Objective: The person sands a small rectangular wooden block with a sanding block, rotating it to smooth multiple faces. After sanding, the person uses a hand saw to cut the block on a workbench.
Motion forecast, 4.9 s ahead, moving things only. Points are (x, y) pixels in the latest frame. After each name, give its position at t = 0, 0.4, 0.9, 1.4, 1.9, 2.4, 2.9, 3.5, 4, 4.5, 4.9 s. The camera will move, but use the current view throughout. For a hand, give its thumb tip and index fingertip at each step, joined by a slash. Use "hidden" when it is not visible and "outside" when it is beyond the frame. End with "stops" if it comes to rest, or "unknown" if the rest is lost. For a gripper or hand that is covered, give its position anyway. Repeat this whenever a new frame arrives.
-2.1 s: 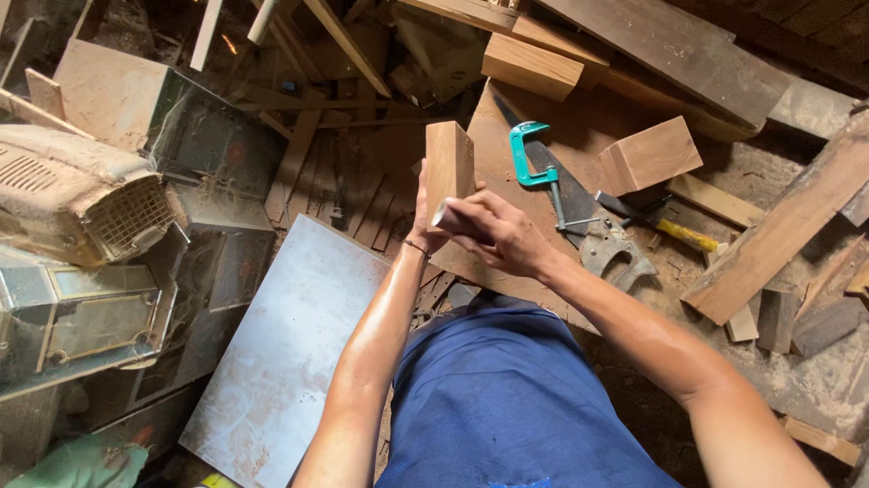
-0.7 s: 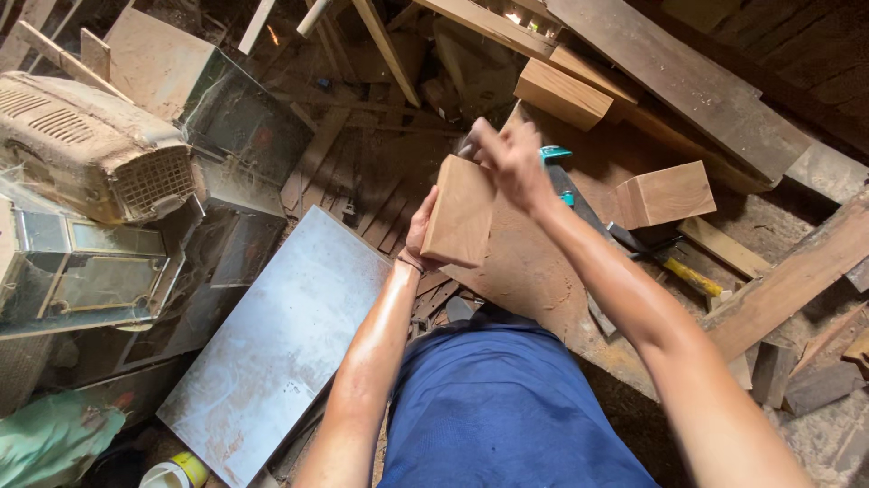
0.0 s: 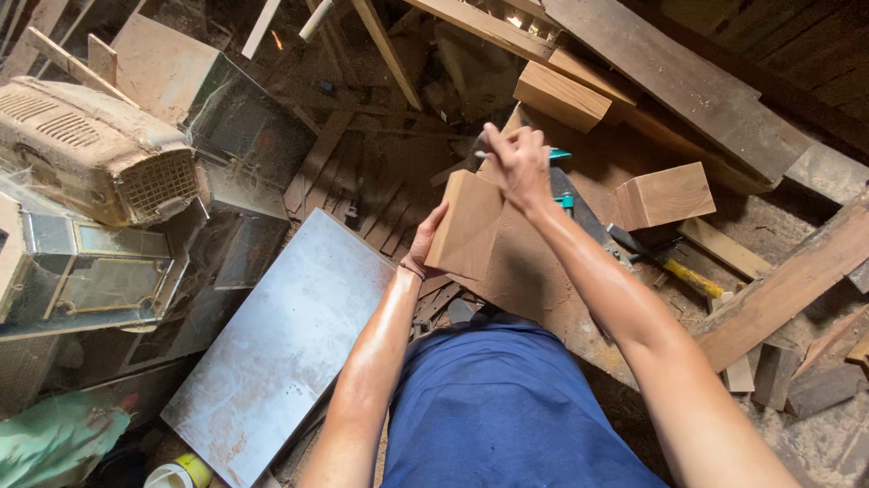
reddish-brown wooden block: (466, 225) (454, 207) (517, 225) (599, 261) (662, 260) (638, 268) (537, 249) (528, 239) (515, 241) (509, 249) (510, 253)
maroon sanding block: (483, 146) (529, 191) (583, 242) (658, 283) (672, 306) (701, 295) (690, 310) stops
left hand: (442, 200)/(476, 205) (449, 210)/(457, 211) (514, 224)/(515, 218) (595, 279)/(594, 250) (667, 268)/(652, 252) (640, 275)/(623, 260) (536, 273)/(520, 238) (521, 254)/(518, 221) (505, 245)/(488, 225) (496, 250)/(488, 232) (505, 254)/(488, 236)
right hand: (487, 156)/(488, 125) (536, 182)/(541, 170) (570, 249)/(596, 231) (656, 280)/(690, 270) (678, 311)/(704, 294) (680, 310)/(675, 300) (644, 300)/(663, 285) (646, 296)/(653, 280) (631, 267)/(631, 261) (599, 162)/(621, 123) (579, 140)/(599, 106)

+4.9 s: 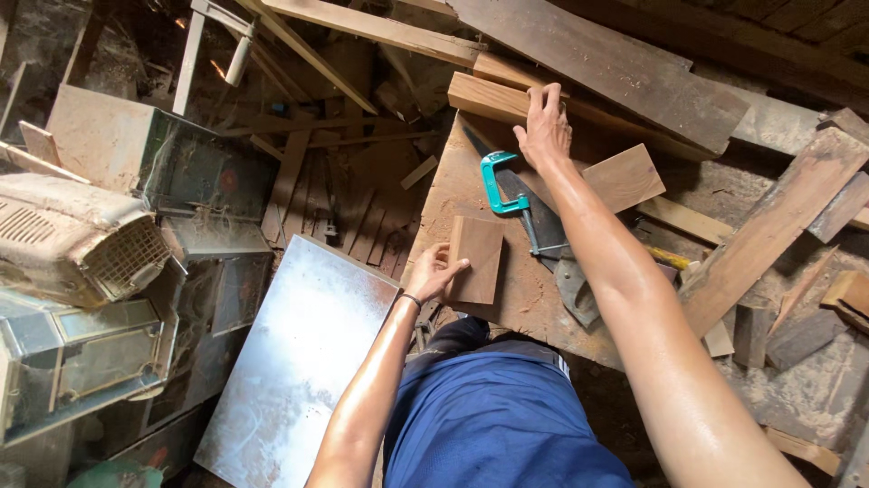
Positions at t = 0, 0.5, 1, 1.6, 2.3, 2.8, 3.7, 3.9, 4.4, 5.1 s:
reddish-brown wooden block: (475, 259) (443, 246) (412, 229) (455, 242) (466, 252) stops
yellowish wooden block: (492, 96) (491, 113) (471, 222) (483, 228) (489, 296) (486, 295) hidden hidden hidden hidden
left hand: (469, 263)/(452, 245) (428, 250)/(428, 245) (394, 240)/(402, 237) (440, 252)/(439, 246) (447, 231)/(436, 216) (447, 229)/(435, 215) (430, 228)/(443, 211) (432, 229)/(440, 212) (434, 235)/(440, 210) (465, 245)/(449, 216)
right hand: (519, 131)/(531, 93) (506, 130)/(524, 114) (500, 243)/(496, 242) (494, 256)/(496, 244) (473, 312)/(500, 250) (460, 304)/(501, 259) stops

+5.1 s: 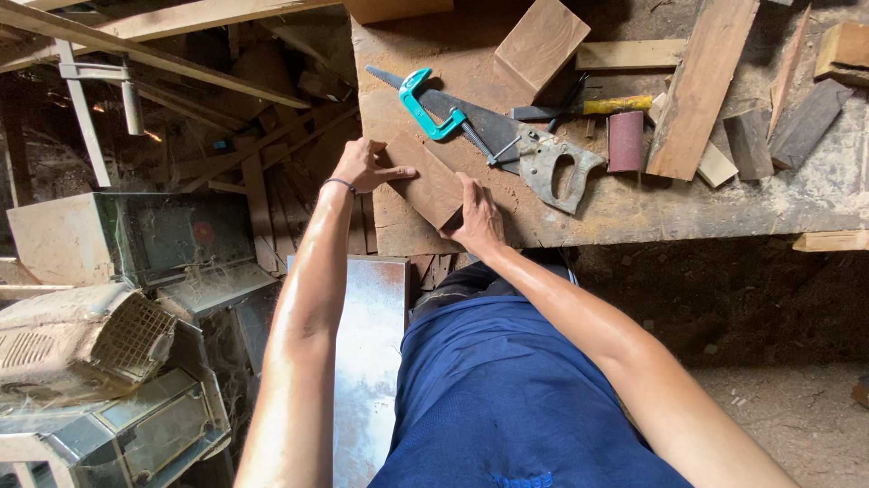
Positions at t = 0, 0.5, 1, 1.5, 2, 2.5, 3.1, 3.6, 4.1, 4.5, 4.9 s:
reddish-brown wooden block: (424, 179) (422, 179) (423, 182) (418, 180) (422, 177) (420, 175) (426, 163) (430, 163) (432, 166) (427, 176) (427, 176)
teal C-clamp: (430, 107) (430, 107) (430, 107) (430, 107) (430, 107) (430, 107) (430, 107) (418, 96) (418, 90) (401, 83) (448, 49)
left hand: (415, 175)/(392, 156) (410, 176)/(388, 159) (409, 177)/(389, 161) (406, 175)/(384, 149) (409, 160)/(390, 152) (394, 160)/(380, 176) (440, 185)/(397, 124) (459, 187)/(423, 120) (456, 163)/(425, 123) (421, 101)/(400, 80) (454, 74)/(435, 81)
right hand: (441, 232)/(460, 171) (469, 207)/(450, 167) (478, 202)/(452, 171) (467, 220)/(463, 187) (439, 198)/(461, 197) (441, 167)/(462, 152) (458, 179)/(473, 143) (497, 143)/(508, 127) (491, 102)/(493, 102) (425, 48)/(425, 48) (530, 13)/(528, 15)

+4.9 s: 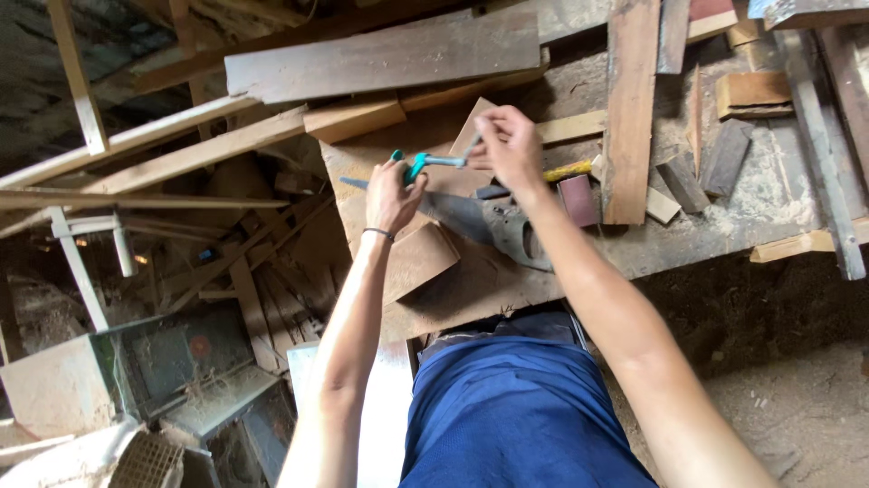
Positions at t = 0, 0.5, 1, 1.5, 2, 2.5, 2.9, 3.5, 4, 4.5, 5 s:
reddish-brown wooden block: (418, 262) (418, 262) (418, 262) (430, 246) (426, 256) (424, 253) (421, 257) (416, 252) stops
teal C-clamp: (414, 164) (463, 108) (434, 124) stops
hand saw: (463, 218) (463, 218) (463, 218) (482, 205) (465, 225) (465, 235) (473, 253) (491, 290) (489, 285) (498, 299) (508, 308)
left hand: (424, 175)/(408, 184) (446, 119)/(448, 113) (456, 153)/(441, 134) (467, 273)/(433, 210) (442, 244)/(421, 228) (440, 230)/(426, 234) (438, 230)/(424, 234) (436, 228)/(421, 233) stops
right hand: (481, 124)/(479, 123) (567, 171)/(562, 166) (541, 229)/(543, 202) (543, 235)/(552, 230) (525, 290)/(532, 291) (512, 291)/(512, 303) (515, 304)/(515, 316) (529, 381)/(527, 363) (522, 350)/(526, 364) (535, 362)/(539, 373) (549, 375)/(550, 389)

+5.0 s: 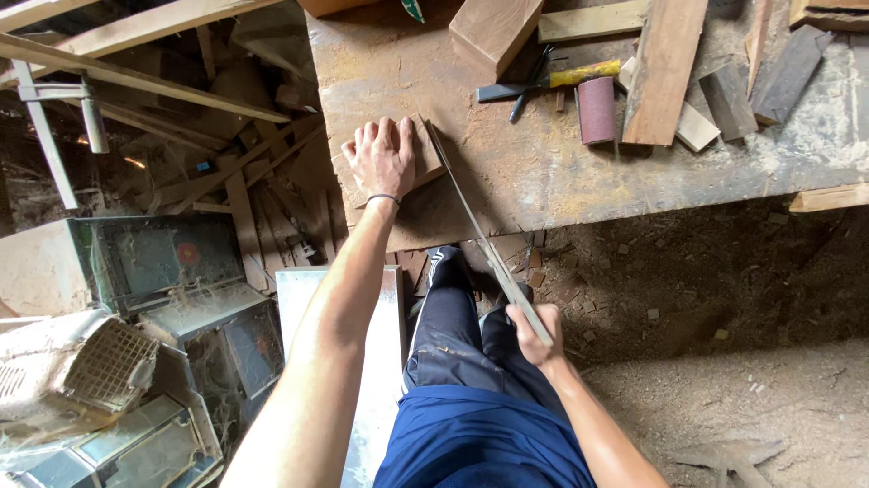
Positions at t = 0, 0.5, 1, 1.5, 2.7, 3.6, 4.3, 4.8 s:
hand saw: (482, 230) (453, 178) (454, 179) (476, 232) (462, 206) (456, 202) (479, 234) (482, 238)
right hand: (514, 306)/(514, 322) (481, 247)/(485, 270) (479, 248)/(480, 268) (502, 305)/(502, 323) (494, 285)/(499, 305) (485, 285)/(488, 308) (509, 310)/(510, 329) (511, 313)/(514, 338)

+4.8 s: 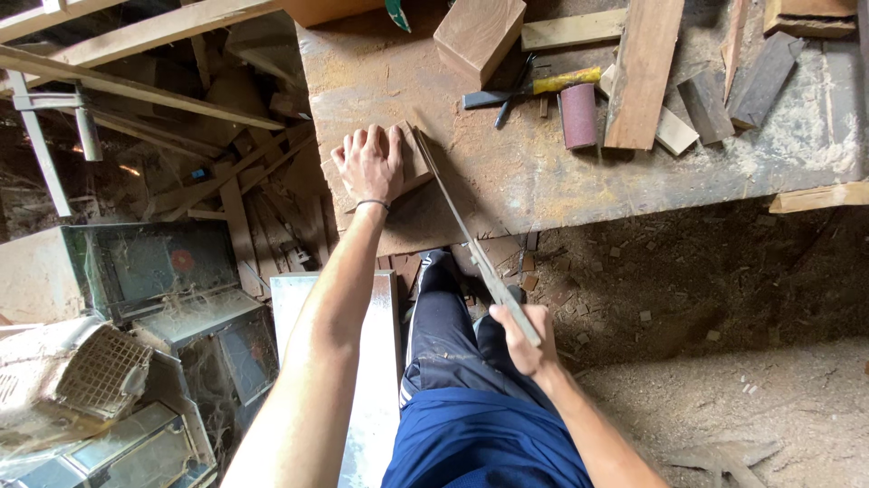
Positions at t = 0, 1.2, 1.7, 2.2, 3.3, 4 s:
hand saw: (467, 233) (464, 239) (453, 219) (451, 210) (449, 200) (459, 211)
right hand: (499, 307)/(502, 332) (491, 309)/(488, 326) (481, 295)/(481, 309) (476, 283)/(478, 305) (477, 277)/(484, 298) (487, 280)/(489, 298)

